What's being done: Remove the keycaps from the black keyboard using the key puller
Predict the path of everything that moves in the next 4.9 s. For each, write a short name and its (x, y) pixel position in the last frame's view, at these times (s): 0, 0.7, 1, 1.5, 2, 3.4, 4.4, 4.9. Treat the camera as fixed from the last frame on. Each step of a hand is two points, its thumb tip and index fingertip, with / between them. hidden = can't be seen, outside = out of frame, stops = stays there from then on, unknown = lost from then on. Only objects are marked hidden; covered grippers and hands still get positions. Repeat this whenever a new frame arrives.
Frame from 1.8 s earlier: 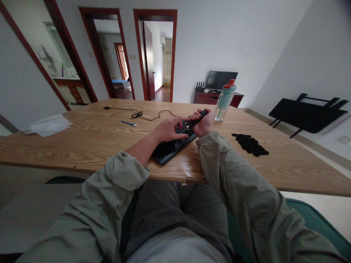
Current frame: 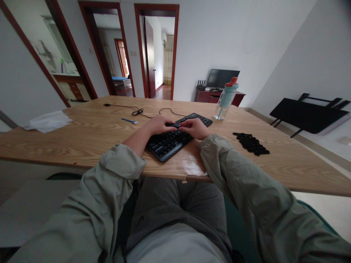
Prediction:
black key puller: (174, 125) (176, 119) (176, 119) (178, 121) (179, 122) (220, 110) (221, 118) (213, 117)
left hand: (176, 130)/(176, 128) (179, 122)/(179, 120) (180, 122)/(179, 119) (180, 125)/(181, 121) (182, 125)/(181, 121) (197, 138)/(192, 124) (184, 144)/(190, 136) (180, 122)/(178, 119)
right hand: (178, 129)/(179, 128) (183, 120)/(181, 118) (183, 119)/(181, 117) (184, 122)/(183, 122) (184, 123)/(184, 123) (228, 96)/(224, 102) (225, 106)/(222, 108) (219, 102)/(213, 108)

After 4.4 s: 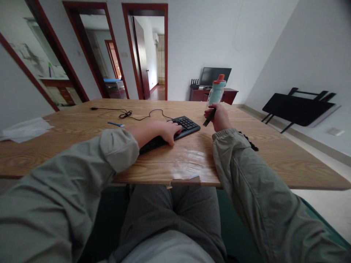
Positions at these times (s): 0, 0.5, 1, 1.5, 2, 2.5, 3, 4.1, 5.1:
black keyboard: (166, 137) (162, 137) (166, 143) (161, 146) (154, 148) stops
black key puller: (210, 117) (201, 117) (202, 119) (198, 129) (195, 131) (197, 130) (196, 131) (201, 130) (203, 130)
left hand: (173, 146)/(179, 137) (169, 124)/(167, 120) (185, 139)/(182, 130) (179, 142)/(180, 135) stops
right hand: (213, 105)/(210, 107) (206, 101)/(201, 108) (211, 102)/(206, 109) (204, 111)/(202, 118) (199, 111)/(197, 122) (201, 110)/(199, 122) (199, 112)/(198, 125) (208, 108)/(205, 121) (209, 110)/(206, 122)

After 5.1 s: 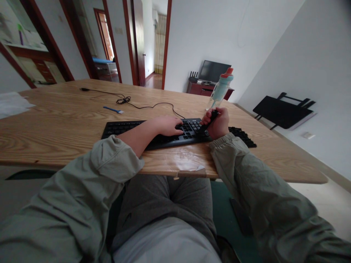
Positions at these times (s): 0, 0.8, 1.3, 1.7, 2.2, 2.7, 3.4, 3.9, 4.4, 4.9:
black key puller: (208, 123) (207, 123) (206, 120) (205, 121) (202, 115) (179, 115) (176, 116) stops
left hand: (183, 133)/(184, 126) (183, 133)/(182, 127) (204, 228)/(244, 225) outside/(224, 253) (116, 94)/(112, 92) (117, 108)/(119, 103) (119, 108)/(121, 104) stops
right hand: (218, 102)/(213, 115) (214, 103)/(209, 116) (211, 104)/(207, 115) (212, 105)/(205, 115) (215, 94)/(203, 108) (186, 94)/(179, 108) (181, 95)/(175, 110) stops

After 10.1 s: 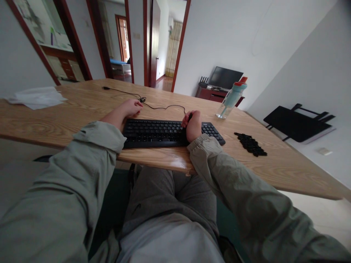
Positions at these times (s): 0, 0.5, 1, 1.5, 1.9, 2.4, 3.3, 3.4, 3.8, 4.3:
black keyboard: (171, 133) (171, 133) (171, 133) (171, 133) (171, 133) (175, 132) (181, 127) stops
black key puller: (188, 121) (191, 120) (193, 121) (206, 118) (205, 116) (214, 120) (227, 135) (230, 132) (208, 111) (192, 119)
left hand: (141, 110)/(142, 109) (141, 110)/(142, 108) (142, 110)/(143, 107) (146, 109)/(146, 108) (177, 119)/(176, 115) (153, 149)/(160, 127) (151, 138)/(153, 119) (153, 136)/(154, 117) (200, 122)/(199, 113) (189, 123)/(188, 118)
right hand: (196, 105)/(189, 119) (200, 102)/(192, 116) (203, 104)/(196, 116) (218, 103)/(212, 112) (218, 99)/(212, 111) (221, 106)/(216, 113) (219, 139)/(220, 133) (220, 138)/(222, 132) (207, 101)/(205, 107) (196, 122)/(196, 117)

